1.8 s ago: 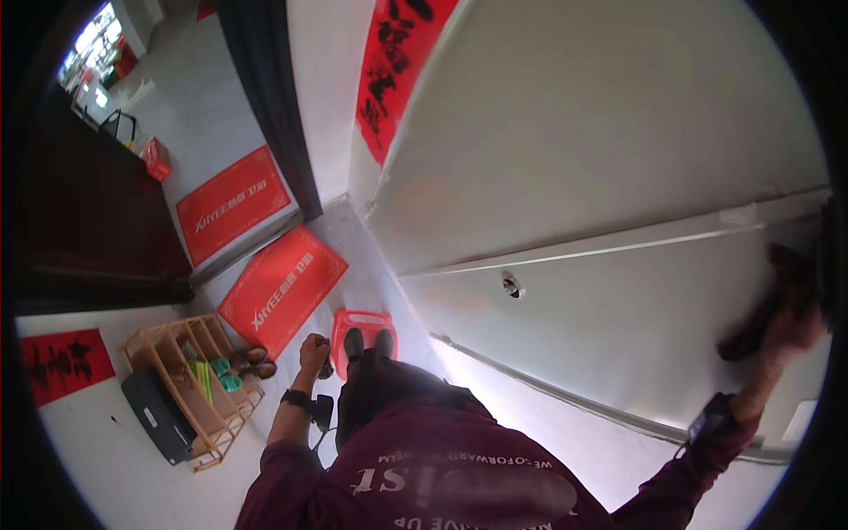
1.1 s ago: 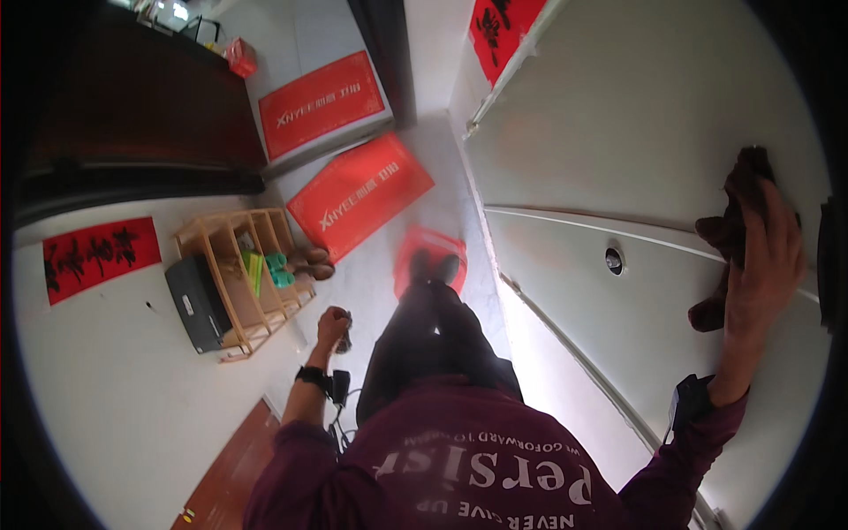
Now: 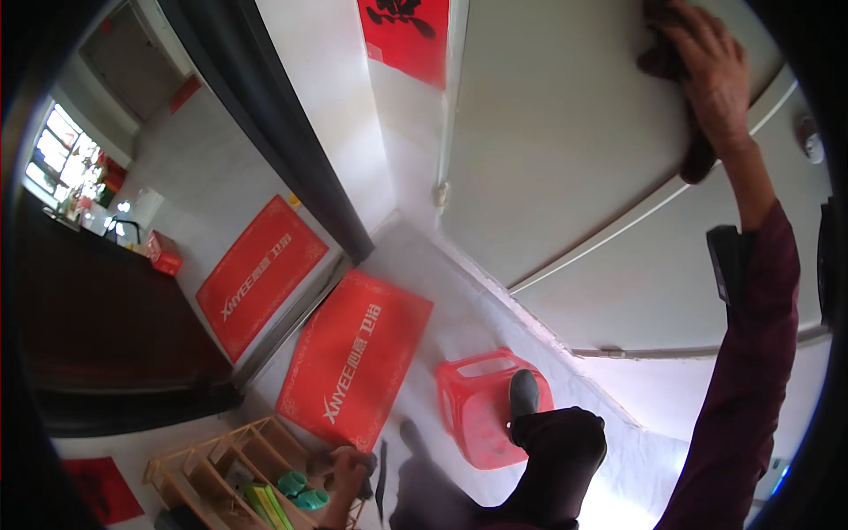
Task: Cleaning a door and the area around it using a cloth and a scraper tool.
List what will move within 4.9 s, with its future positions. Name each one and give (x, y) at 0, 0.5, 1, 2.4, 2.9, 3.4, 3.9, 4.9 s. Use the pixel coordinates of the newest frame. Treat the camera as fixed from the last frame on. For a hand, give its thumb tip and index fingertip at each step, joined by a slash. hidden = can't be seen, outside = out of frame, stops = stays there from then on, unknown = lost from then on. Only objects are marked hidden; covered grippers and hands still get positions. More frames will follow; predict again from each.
dark brown cloth: (673, 69) (666, 31) (634, 9) outside outside (539, 179) hidden (705, 192)
steel wool scrubber: (364, 474) (356, 494) hidden (314, 346) (340, 337) hidden hidden (381, 247)
left hand: (363, 467)/(363, 457) (351, 488)/(350, 479) (328, 428)/(331, 418) (315, 331)/(325, 327) (344, 325)/(357, 322) (361, 331)/(367, 328) (386, 291)/(391, 283) (394, 234)/(399, 224)
right hand: (680, 54)/(665, 20) (681, 24)/outside (648, 26)/outside outside outside (537, 205)/(530, 194) unknown

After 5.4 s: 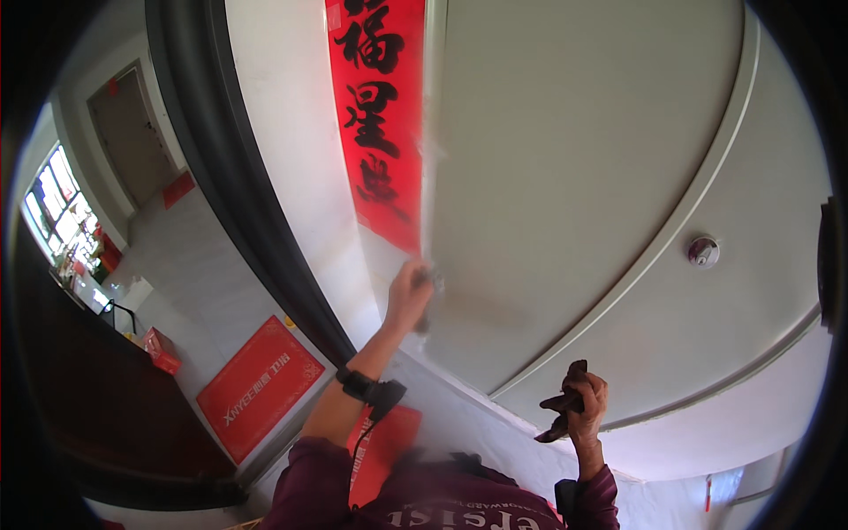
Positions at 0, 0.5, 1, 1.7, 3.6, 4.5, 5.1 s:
dark brown cloth: (567, 401) (557, 401) (556, 405) (543, 386) (541, 390) (534, 391) (542, 395)
steel wool scrubber: (431, 286) (435, 233) (436, 190) (435, 217) (439, 247) (448, 223) (439, 269)
left hand: (429, 281)/(425, 266) (440, 220)/(425, 204) (431, 177)/(421, 171) (440, 219)/(428, 202) (444, 252)/(434, 239) (453, 252)/(439, 234) (448, 275)/(434, 259)
right hand: (569, 400)/(573, 386) (560, 400)/(561, 388) (560, 404)/(562, 392) (547, 389)/(547, 373) (542, 395)/(544, 380) (536, 397)/(536, 383) (544, 399)/(543, 384)

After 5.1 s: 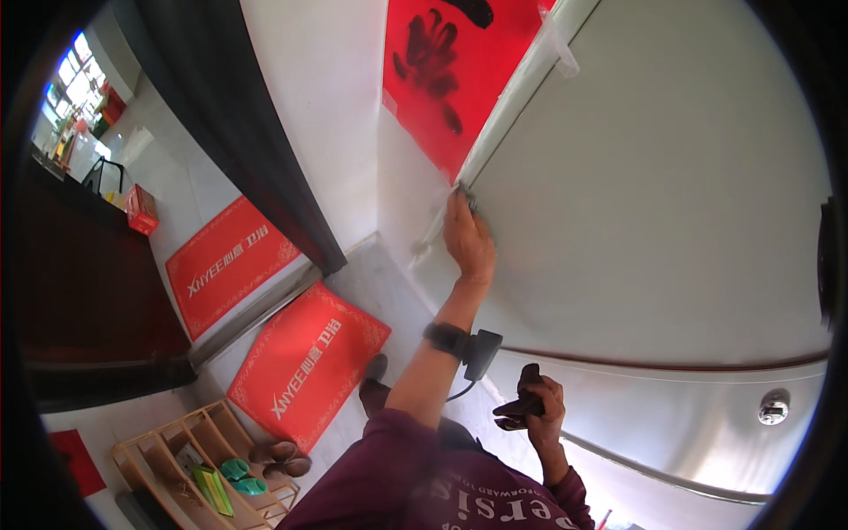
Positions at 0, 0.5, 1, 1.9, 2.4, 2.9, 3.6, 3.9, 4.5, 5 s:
dark brown cloth: (523, 399) (525, 394) (523, 395) (514, 398) (514, 399) (519, 407) (487, 409) (480, 400) (475, 399) (468, 403)
steel wool scrubber: (466, 199) (485, 183) (486, 177) (451, 219) (470, 196) (478, 194) (439, 243) (450, 229) (443, 246) (458, 236)
left hand: (476, 211)/(464, 184) (484, 202)/(475, 175) (485, 203)/(478, 179) (464, 228)/(455, 205) (476, 205)/(468, 179) (482, 218)/(469, 191) (446, 248)/(437, 232) (457, 243)/(446, 222) (449, 259)/(436, 241) (454, 254)/(445, 237)
right hand: (524, 402)/(530, 389) (526, 402)/(528, 387) (525, 403)/(525, 388) (513, 405)/(515, 391) (517, 407)/(518, 390) (518, 414)/(521, 398) (485, 423)/(483, 404) (481, 414)/(478, 394) (478, 413)/(470, 394) (468, 415)/(461, 396)

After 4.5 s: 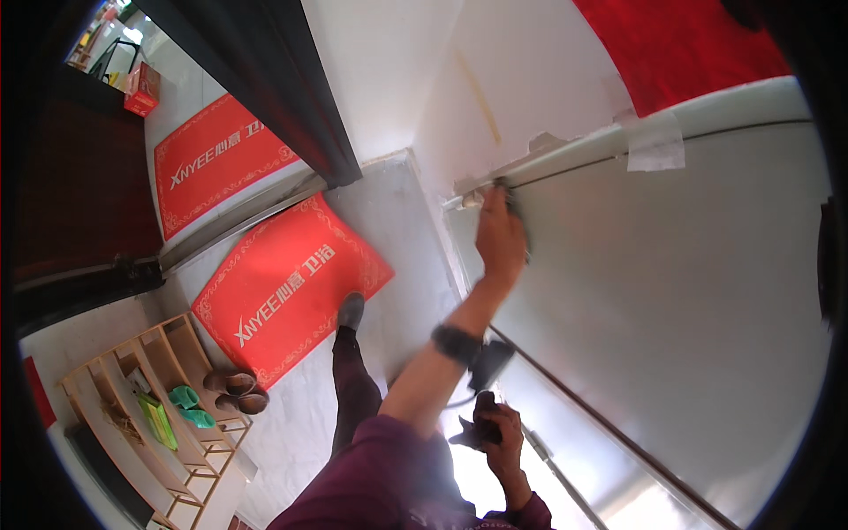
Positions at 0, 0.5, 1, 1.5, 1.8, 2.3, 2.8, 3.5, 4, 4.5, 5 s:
dark brown cloth: (481, 423) (470, 426) (454, 412) (442, 414) (437, 411) (427, 392) (430, 392) (427, 386) (443, 368) (460, 348) (472, 230)
steel wool scrubber: (507, 197) (539, 193) (471, 264) (469, 207) (462, 209) (457, 211) (464, 261) (451, 217) (413, 318) (397, 365) (411, 382)
left hand: (510, 219)/(500, 188) (523, 217)/(519, 187) (470, 270)/(472, 254) (466, 222)/(464, 206) (460, 220)/(458, 204) (455, 218)/(457, 209) (458, 262)/(461, 256) (455, 227)/(456, 222) (412, 320)/(411, 313) (397, 361)/(399, 349) (412, 385)/(415, 376)
right hand: (478, 440)/(476, 416) (464, 440)/(465, 415) (451, 427)/(452, 404) (437, 420)/(439, 407) (430, 417)/(434, 405) (408, 403)/(419, 385) (414, 403)/(426, 385) (416, 394)/(424, 375) (441, 378)/(441, 358) (473, 358)/(466, 336) (478, 248)/(469, 229)

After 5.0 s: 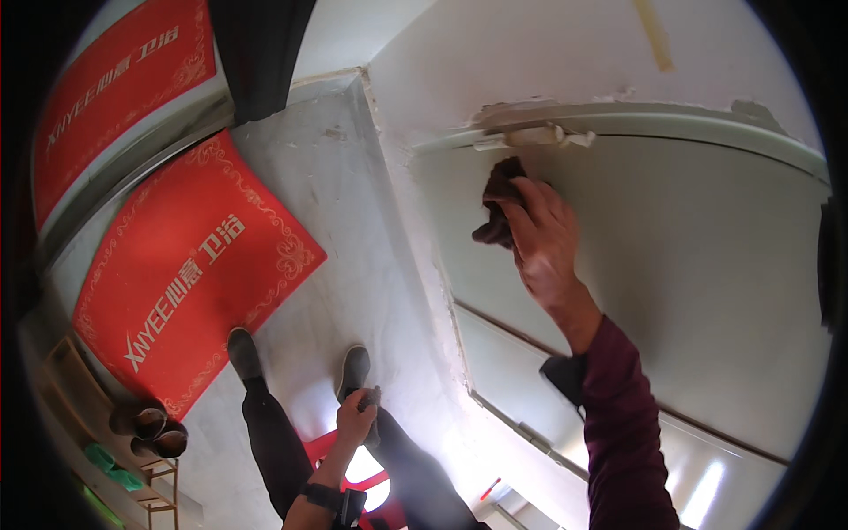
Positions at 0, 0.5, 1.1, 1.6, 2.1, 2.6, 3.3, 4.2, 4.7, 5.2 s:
dark brown cloth: (501, 203) (440, 174) (440, 178) (703, 204) (733, 203) (731, 204) (805, 243) hidden hidden hidden
steel wool scrubber: (370, 401) (381, 402) (363, 405) (361, 395) (364, 388) (376, 378) hidden hidden hidden hidden
left hand: (373, 407)/(373, 392) (383, 409)/(386, 391) (363, 412)/(362, 396) (361, 404)/(358, 386) (365, 396)/(362, 378) (377, 384)/(374, 363) (380, 379)/(383, 359) stops
right hand: (504, 231)/(502, 202) (456, 187)/(445, 165) (443, 197)/(438, 181) (691, 207)/(697, 163) (736, 209)/(742, 185) (743, 217)/(745, 195) unknown

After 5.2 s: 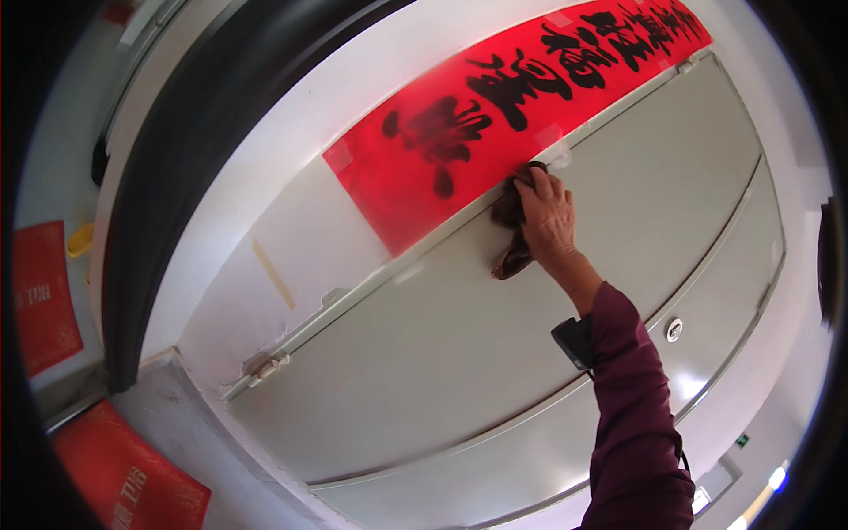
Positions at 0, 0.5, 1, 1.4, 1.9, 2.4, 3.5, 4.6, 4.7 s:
dark brown cloth: (514, 219) (545, 230) (561, 440) (558, 464) (527, 462) (524, 457) (516, 464) (527, 401) (550, 340)
steel wool scrubber: hidden outside (472, 341) (549, 162) (543, 128) (513, 173) (501, 179) (347, 354) (275, 392)
left hand: outside outside/(282, 525) (476, 327)/(463, 303) (553, 158)/(552, 137) (537, 155)/(541, 127) (505, 188)/(517, 162) (500, 201)/(499, 168) (350, 337)/(340, 322) (296, 370)/(284, 356)
right hand: (534, 207)/(523, 180) (553, 235)/(554, 202) (556, 461)/(566, 431) (552, 478)/(565, 451) (527, 471)/(534, 449) (520, 469)/(532, 443) (511, 479)/(524, 450) (517, 422)/(531, 384) (538, 363)/(559, 318)

